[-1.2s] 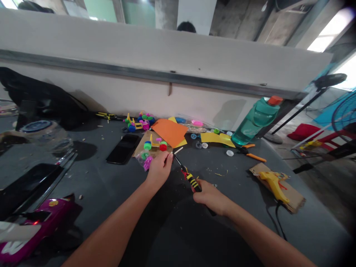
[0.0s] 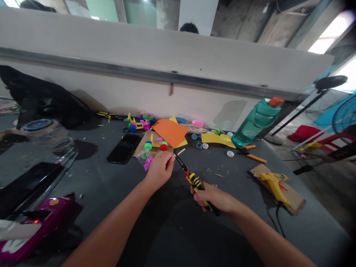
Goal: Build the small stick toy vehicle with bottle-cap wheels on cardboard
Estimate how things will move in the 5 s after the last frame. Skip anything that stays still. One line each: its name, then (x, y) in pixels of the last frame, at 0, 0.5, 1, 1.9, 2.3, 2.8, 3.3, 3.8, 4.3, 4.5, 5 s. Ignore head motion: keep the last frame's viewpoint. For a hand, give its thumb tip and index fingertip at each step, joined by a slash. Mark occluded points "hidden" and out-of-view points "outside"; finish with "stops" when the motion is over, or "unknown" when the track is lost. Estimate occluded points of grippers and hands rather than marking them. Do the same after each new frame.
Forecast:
yellow and black snips: (193, 179) (192, 179) (194, 177) (193, 178) (193, 179) (193, 178) (194, 177) (194, 178) (193, 179) (193, 179) (197, 171)
right hand: (197, 199)/(194, 193) (199, 201)/(196, 194) (197, 197)/(195, 191) (195, 198)/(193, 192) (197, 199)/(195, 193) (195, 197)/(195, 192) (195, 193)/(193, 193) (196, 197)/(194, 192) (195, 197)/(194, 191) (194, 199)/(194, 192) (195, 184)/(196, 181)

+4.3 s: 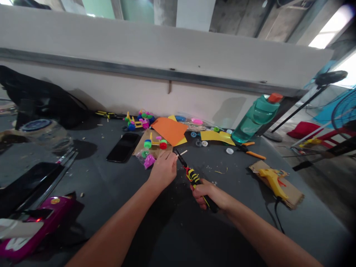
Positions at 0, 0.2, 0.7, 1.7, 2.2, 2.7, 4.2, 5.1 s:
yellow and black snips: (192, 176) (192, 176) (197, 168) (208, 160) (208, 160) (208, 160) (200, 170) (197, 176)
thin wooden stick: (178, 156) (177, 156) (175, 154) (181, 165) (185, 170) (186, 171) (174, 159) (173, 161)
left hand: (176, 158)/(177, 162) (177, 159)/(178, 163) (174, 153)/(176, 161) (181, 165)/(181, 175) (185, 170)/(186, 181) (188, 173)/(187, 182) (174, 162)/(175, 168) (176, 164)/(175, 171)
right hand: (195, 194)/(194, 188) (193, 195)/(193, 189) (195, 181)/(195, 178) (189, 170)/(185, 164) (187, 171)/(185, 169) (187, 172)/(187, 166) (209, 188)/(206, 175) (207, 192)/(203, 177)

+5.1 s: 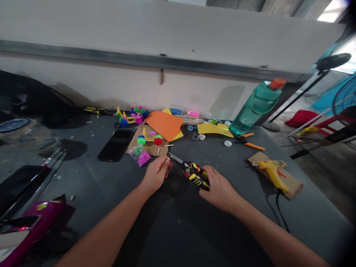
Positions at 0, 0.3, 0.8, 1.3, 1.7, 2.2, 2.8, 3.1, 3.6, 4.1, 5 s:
yellow and black snips: (193, 172) (193, 172) (192, 172) (192, 173) (192, 173) (191, 173) (190, 173) (192, 172) (192, 172) (191, 172) (197, 165)
left hand: (170, 161)/(171, 168) (170, 161)/(171, 168) (172, 158)/(172, 166) (172, 159)/(170, 168) (173, 160)/(171, 168) (172, 159)/(171, 167) (172, 159)/(170, 163) (172, 159)/(171, 163) (171, 158)/(171, 165) (171, 158)/(171, 164) (157, 153)/(154, 156)
right hand: (204, 188)/(200, 172) (205, 189)/(202, 177) (203, 190)/(202, 178) (203, 190)/(201, 177) (204, 191)/(202, 179) (202, 190)/(202, 178) (200, 189)/(199, 171) (202, 187)/(200, 168) (201, 187)/(199, 169) (201, 187)/(198, 170) (205, 180)/(204, 167)

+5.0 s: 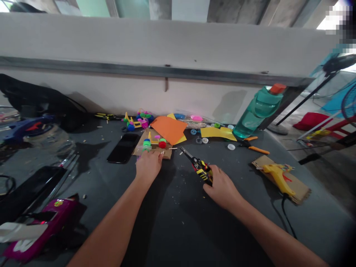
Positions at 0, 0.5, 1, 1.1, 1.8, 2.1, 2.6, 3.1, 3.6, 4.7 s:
yellow and black snips: (200, 168) (200, 168) (194, 173) (194, 173) (194, 174) (194, 174) (194, 174) (193, 174) (194, 174) (198, 171)
short wooden stick piece: (162, 154) (166, 156) (171, 159) stops
left hand: (162, 155)/(159, 159) (166, 159)/(168, 158) (176, 161)/(178, 166) (175, 161)/(177, 166) (176, 163)/(177, 169) (177, 163)/(177, 169) (177, 163)/(177, 168) (177, 163)/(177, 168) (177, 164)/(177, 168) (177, 161)/(178, 165)

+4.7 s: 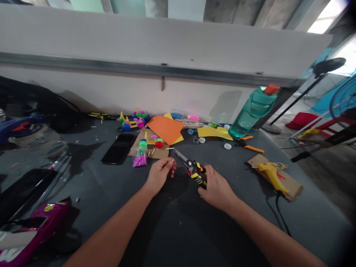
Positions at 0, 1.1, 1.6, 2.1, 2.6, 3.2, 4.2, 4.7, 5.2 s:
yellow and black snips: (195, 171) (191, 175) stops
right hand: (203, 186)/(202, 172) (202, 190)/(199, 174) (201, 190)/(199, 174) (201, 192)/(201, 179) (201, 192)/(202, 181) (202, 188)/(202, 178) (202, 193)/(201, 181) stops

